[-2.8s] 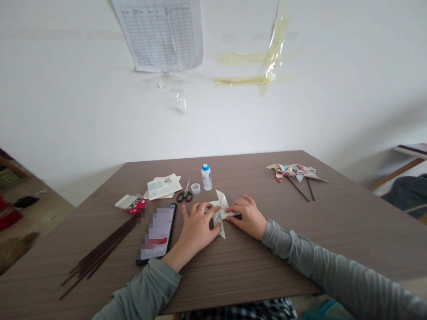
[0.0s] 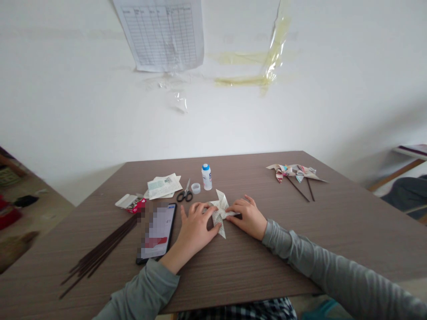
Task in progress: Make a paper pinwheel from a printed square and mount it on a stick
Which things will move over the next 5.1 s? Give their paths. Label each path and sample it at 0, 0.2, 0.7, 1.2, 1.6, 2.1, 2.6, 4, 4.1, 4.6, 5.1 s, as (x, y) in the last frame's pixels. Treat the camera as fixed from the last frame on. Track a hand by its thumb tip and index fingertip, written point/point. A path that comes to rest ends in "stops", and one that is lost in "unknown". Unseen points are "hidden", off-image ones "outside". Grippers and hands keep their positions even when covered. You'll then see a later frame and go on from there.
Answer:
left hand: (215, 223)/(218, 211) (215, 224)/(218, 210) (215, 227)/(219, 210) (218, 230)/(218, 209) (218, 230)/(218, 210) (205, 224)/(209, 210) (140, 198)/(143, 198) (128, 201)/(130, 214) (127, 201)/(130, 214) (128, 201)/(133, 209) (160, 194)/(159, 197)
right hand: (226, 216)/(224, 214) (227, 215)/(225, 212) (234, 216)/(233, 214) (228, 214)/(223, 208) (225, 219)/(221, 214) (227, 213)/(223, 213) (229, 212)/(225, 213) stops

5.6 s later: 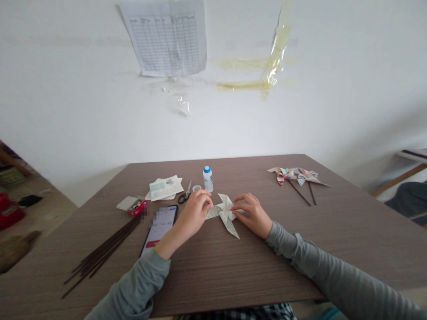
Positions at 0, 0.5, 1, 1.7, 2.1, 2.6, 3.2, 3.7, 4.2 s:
small push pin: (211, 204) (225, 211) (227, 213) (228, 213) (222, 210) (220, 206) hidden hidden hidden
left hand: (208, 204)/(210, 208) (223, 212)/(224, 216) (225, 213)/(226, 216) (225, 213)/(227, 218) (219, 208)/(220, 213) (217, 206)/(218, 207) (221, 208)/(219, 210) (222, 204)/(221, 202) (223, 209)/(223, 209)

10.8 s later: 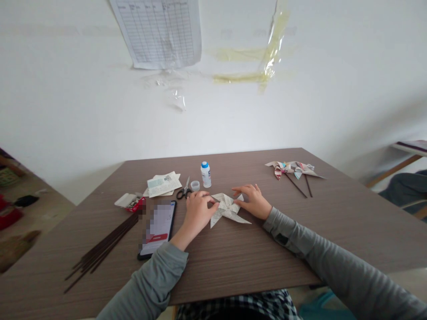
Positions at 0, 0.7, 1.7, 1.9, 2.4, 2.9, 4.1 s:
left hand: (215, 203)/(216, 208) (205, 213)/(212, 207) (131, 218)/(134, 218) stops
right hand: (234, 202)/(228, 191) (245, 199)/(237, 191) stops

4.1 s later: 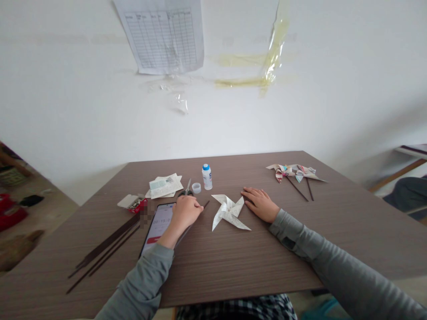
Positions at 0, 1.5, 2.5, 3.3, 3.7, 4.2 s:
thin brown stick: hidden (192, 224) (196, 221) (213, 211) stops
right hand: (246, 201)/(238, 193) (227, 212)/(227, 206) (229, 210)/(227, 209) (235, 201)/(227, 207) stops

